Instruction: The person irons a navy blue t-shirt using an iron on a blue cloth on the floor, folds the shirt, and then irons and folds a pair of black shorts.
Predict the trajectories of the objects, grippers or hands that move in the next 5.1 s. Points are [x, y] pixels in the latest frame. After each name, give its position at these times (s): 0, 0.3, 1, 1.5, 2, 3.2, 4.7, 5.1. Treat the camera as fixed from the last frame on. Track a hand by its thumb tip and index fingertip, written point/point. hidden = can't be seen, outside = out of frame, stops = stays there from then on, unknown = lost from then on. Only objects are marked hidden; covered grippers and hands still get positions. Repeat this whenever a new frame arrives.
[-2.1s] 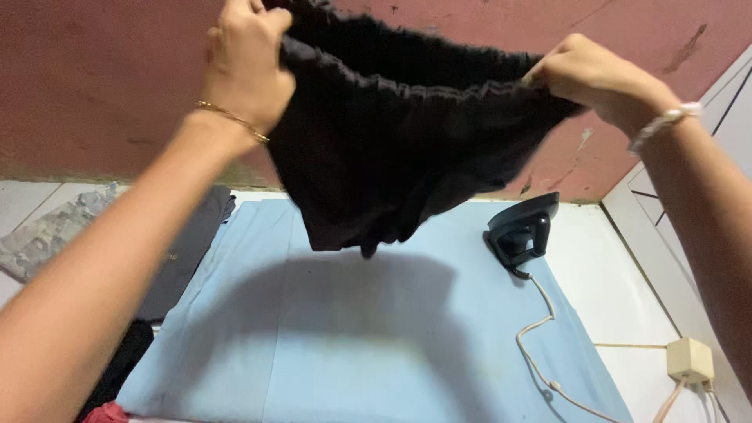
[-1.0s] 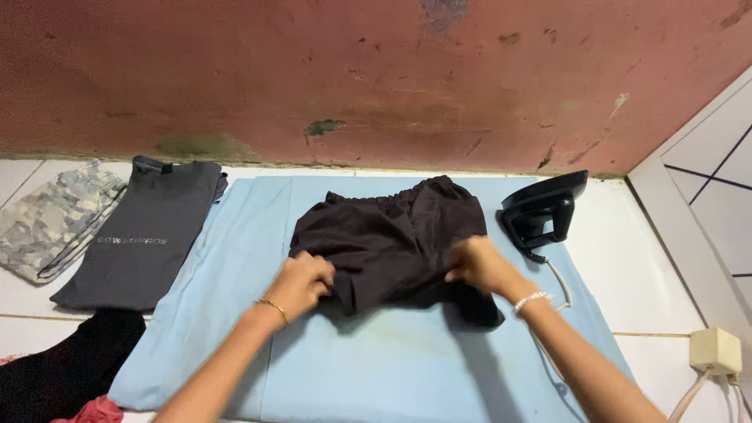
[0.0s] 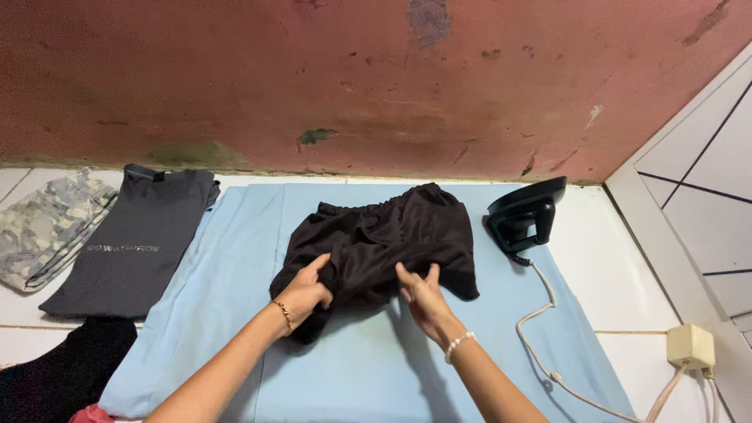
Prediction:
black shorts: [382, 249] [393, 270] [407, 294] [413, 293] [389, 158] [369, 305] [353, 247] [354, 247]
left hand: [328, 300]/[328, 259] [346, 338]/[346, 344] [319, 256]/[341, 222] [344, 248]/[332, 250] [276, 90]/[260, 36] [258, 349]/[255, 362] [275, 242]/[262, 250] [275, 252]/[279, 256]
right hand: [402, 266]/[430, 272] [449, 284]/[485, 268] [367, 371]/[353, 341] [377, 293]/[379, 292] [616, 70]/[694, 11] [567, 361]/[559, 357] [448, 267]/[462, 264] [400, 295]/[404, 260]

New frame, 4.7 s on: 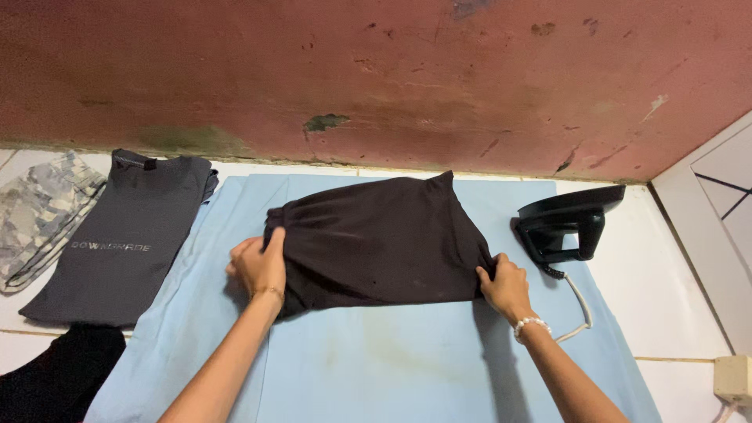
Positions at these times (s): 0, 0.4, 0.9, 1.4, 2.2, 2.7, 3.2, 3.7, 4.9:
black shorts: [374, 244] [380, 250] [368, 225] [458, 119] [405, 310] [375, 309] [347, 302] [368, 297] [412, 286]
left hand: [287, 238]/[273, 245] [289, 251]/[292, 254] [280, 176]/[286, 188] outside/[317, 4] [279, 327]/[283, 328] [279, 285]/[265, 279] [238, 312]/[226, 317] [273, 312]/[225, 310] [343, 265]/[329, 259]
right hand: [478, 269]/[492, 265] [430, 305]/[436, 267] [485, 241]/[483, 228] [615, 165]/[598, 127] [413, 300]/[402, 272] [452, 235]/[444, 221] [383, 227]/[382, 192] [351, 378]/[334, 325] [458, 312]/[490, 321]

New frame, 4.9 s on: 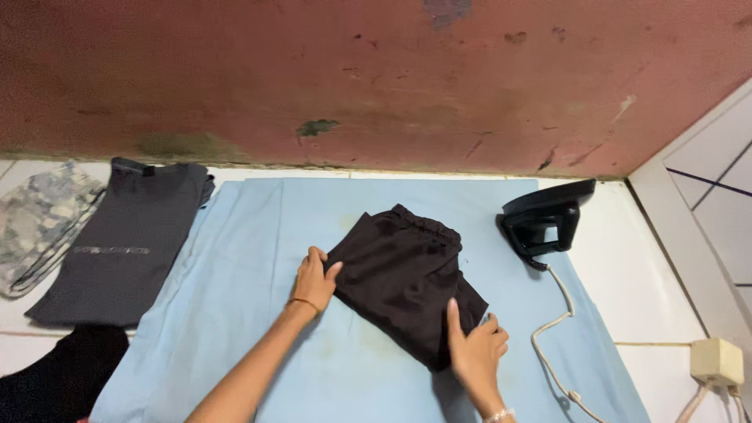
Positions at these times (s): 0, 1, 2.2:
black shorts: [402, 282] [94, 252] [119, 266]
left hand: [337, 265]/[323, 260] [25, 285]/[15, 280] unknown
right hand: [448, 307]/[480, 315] [152, 231]/[166, 224] [497, 247]/[501, 227]

